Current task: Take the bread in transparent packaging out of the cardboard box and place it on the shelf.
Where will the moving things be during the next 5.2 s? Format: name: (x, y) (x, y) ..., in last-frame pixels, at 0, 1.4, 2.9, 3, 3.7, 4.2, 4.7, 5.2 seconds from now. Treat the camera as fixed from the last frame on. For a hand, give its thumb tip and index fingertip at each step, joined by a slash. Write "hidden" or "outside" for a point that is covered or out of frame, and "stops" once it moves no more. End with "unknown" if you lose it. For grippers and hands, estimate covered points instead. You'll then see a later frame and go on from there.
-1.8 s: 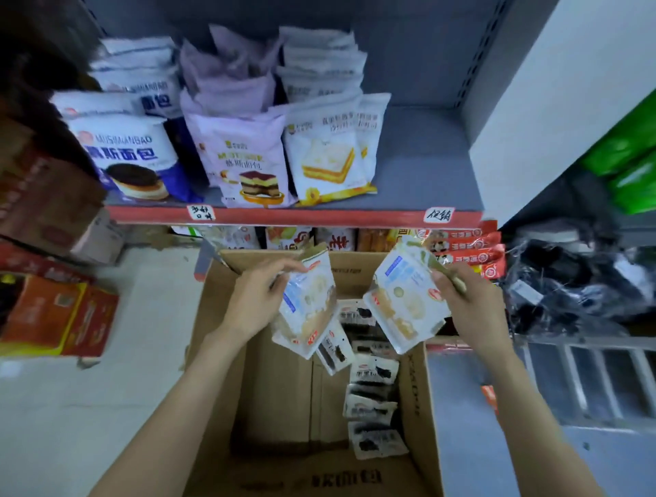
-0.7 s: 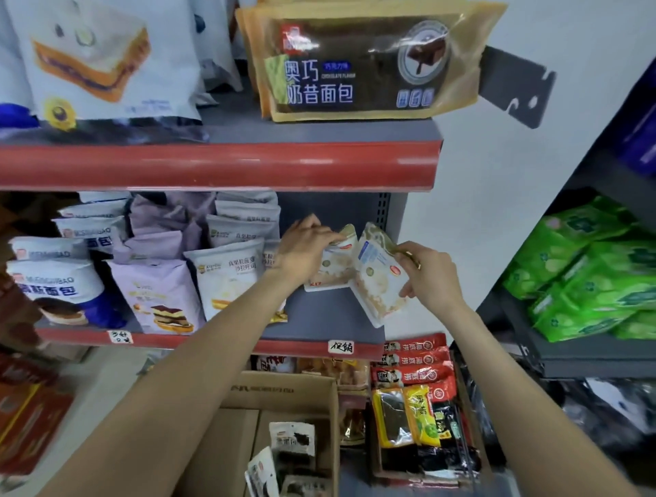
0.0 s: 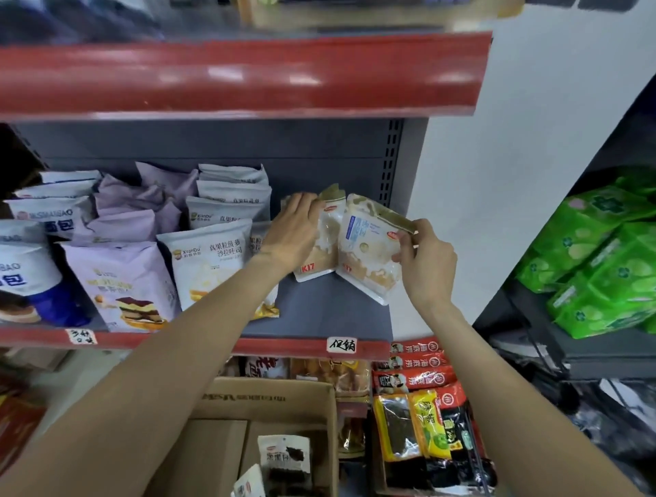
white and blue clear bread pouch: (321, 236) hidden (295, 189) stops
white and blue clear bread pouch: (371, 248) hidden (357, 190) stops
clear pouch of dark bread: (248, 484) outside (333, 274) (343, 255) (295, 218) stops
clear pouch of dark bread: (284, 459) (282, 449) (422, 288) (425, 275) (382, 232) stops
left hand: (305, 235)/(317, 200) outside/(258, 456) (295, 255)/(301, 259) (305, 236)/(310, 240) (301, 307)/(307, 286) outside/(228, 494) outside outside
right hand: (406, 229)/(407, 228) (282, 470)/(281, 448) (438, 298)/(445, 326) (443, 275)/(451, 304) (369, 326)/(360, 303) outside outside outside

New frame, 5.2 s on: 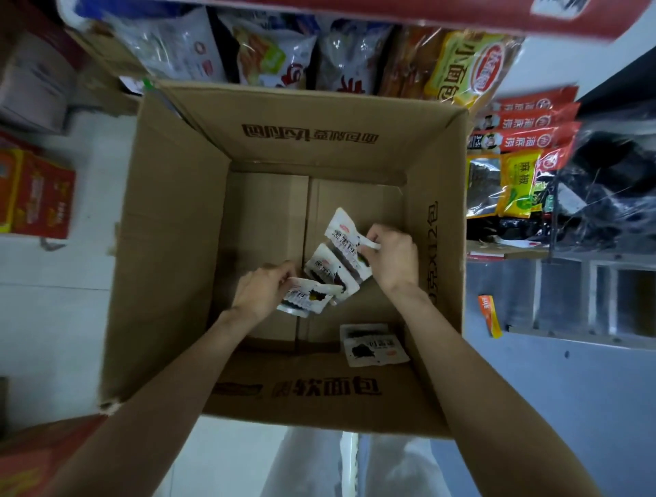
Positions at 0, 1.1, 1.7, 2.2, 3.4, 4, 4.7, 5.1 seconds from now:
clear pouch of dark bread: (306, 297) outside outside outside stops
clear pouch of dark bread: (348, 242) outside outside outside stops
clear pouch of dark bread: (330, 271) (330, 271) (330, 271) (330, 271) (280, 277) (271, 204) outside outside
clear pouch of dark bread: (373, 345) (373, 345) (373, 345) (373, 345) (358, 330) (523, 218) outside outside
left hand: (296, 276)/(293, 275) outside outside (406, 116)/(411, 114) (270, 277)/(269, 267) (220, 183)/(218, 181) outside outside

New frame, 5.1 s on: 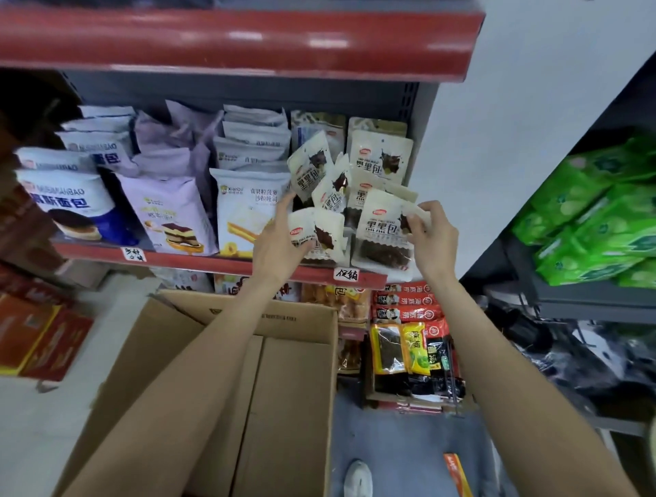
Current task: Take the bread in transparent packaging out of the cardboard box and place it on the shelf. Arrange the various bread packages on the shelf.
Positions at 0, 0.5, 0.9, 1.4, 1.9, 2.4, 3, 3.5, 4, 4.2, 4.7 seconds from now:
clear pouch of dark bread: (318, 236) (307, 230) (301, 234) (299, 223) stops
left hand: (315, 242)/(291, 191) (299, 234)/(288, 187) (273, 227)/(280, 205) (153, 8)/outside outside outside outside outside outside outside outside
right hand: (411, 212)/(414, 212) (396, 233)/(418, 203) (401, 251)/(404, 228) (370, 175)/(356, 128) outside outside outside outside outside outside outside

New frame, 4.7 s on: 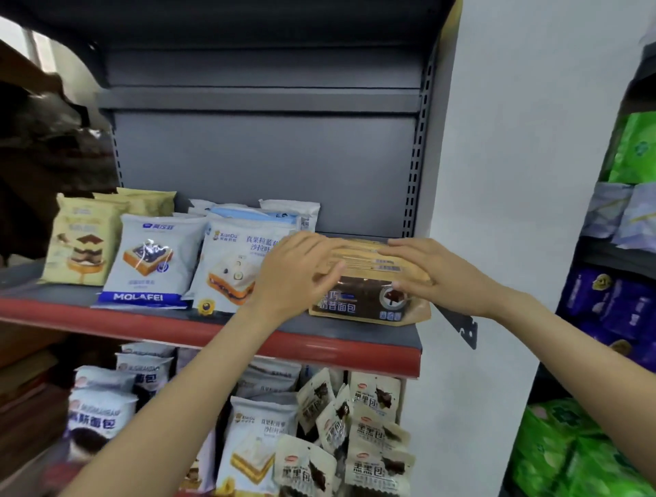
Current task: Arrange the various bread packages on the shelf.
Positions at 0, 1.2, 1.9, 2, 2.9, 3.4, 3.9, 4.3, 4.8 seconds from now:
white XianDu blueberry toast bag: (238, 264) (250, 266) (256, 267) (258, 267) (257, 271) stops
left hand: (344, 260)/(344, 241) (247, 281)/(216, 214) (259, 257)/(223, 207) (260, 259)/(229, 208) (271, 248)/(277, 202) (265, 202)/(274, 198) (265, 207)/(269, 207) (273, 197)/(277, 199) (271, 212)/(274, 210)
right hand: (391, 279)/(378, 247) (238, 299)/(260, 228) (229, 293)/(273, 220) (231, 295)/(275, 220) (308, 210)/(302, 207) (293, 202)/(291, 202) (301, 200)/(303, 201) (306, 197)/(302, 201) (310, 207)/(309, 209)

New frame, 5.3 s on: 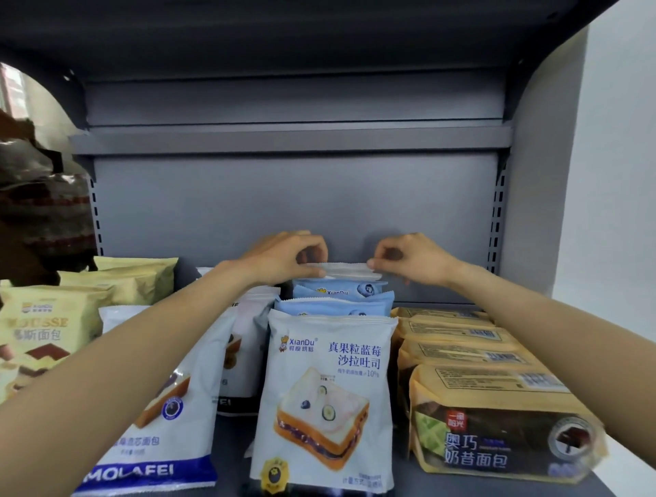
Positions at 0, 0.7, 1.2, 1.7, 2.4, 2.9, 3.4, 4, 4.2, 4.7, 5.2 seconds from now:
white XianDu blueberry toast bag: (325, 402) (325, 402) (325, 402) (330, 383) (329, 379) (319, 384) (327, 376) (326, 377) (328, 378) (331, 377) (336, 368)
light blue bread bags: (338, 296) (338, 292) (334, 293) (334, 293) (334, 293) (334, 293) (335, 288) (336, 287) (334, 286) (332, 287) (328, 284)
left hand: (325, 273)/(323, 266) (313, 279)/(315, 284) (348, 365)/(306, 260) (328, 431)/(286, 304) (322, 435)/(288, 301) (329, 440)/(267, 283) (338, 431)/(292, 290) (340, 432)/(280, 298) (330, 427)/(276, 301) (339, 430)/(278, 297) (342, 444)/(277, 294)
right hand: (366, 260)/(374, 262) (376, 256)/(371, 276) (366, 335)/(376, 273) (337, 393)/(344, 302) (302, 386)/(363, 294) (348, 339)/(378, 263) (375, 256)/(365, 269) (384, 257)/(365, 279) (387, 255)/(369, 267) (364, 280)/(352, 290) (336, 306)/(366, 277)

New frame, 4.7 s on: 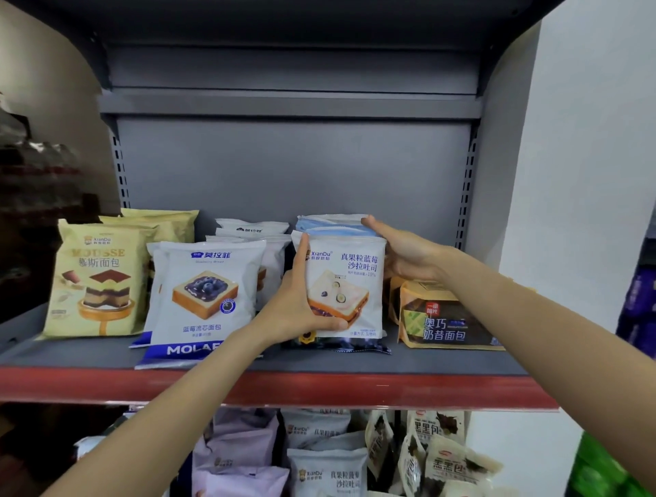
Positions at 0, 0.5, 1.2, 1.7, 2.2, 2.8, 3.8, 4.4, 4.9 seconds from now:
light blue bread bags: (338, 229) (335, 227) (316, 233) (316, 233) (316, 233) (316, 233) (316, 233) (316, 233) hidden
white and blue MOLAFEI bread bag: (203, 302) (203, 302) (210, 297) (217, 299) (240, 298) (221, 292) (234, 299) (234, 312) (232, 301)
left hand: (349, 322)/(301, 230) (353, 325)/(302, 226) (177, 312)/(141, 260) (209, 310)/(165, 250) (221, 324)/(192, 247) (207, 314)/(163, 244) (221, 316)/(244, 227) (222, 322)/(254, 234) (239, 335)/(261, 248)
right hand: (365, 220)/(353, 231) (345, 238)/(365, 221) (268, 327)/(266, 301) (191, 287)/(256, 240) (225, 293)/(269, 234) (208, 316)/(261, 237) (252, 220)/(250, 215) (255, 234)/(255, 233) (253, 234)/(253, 231)

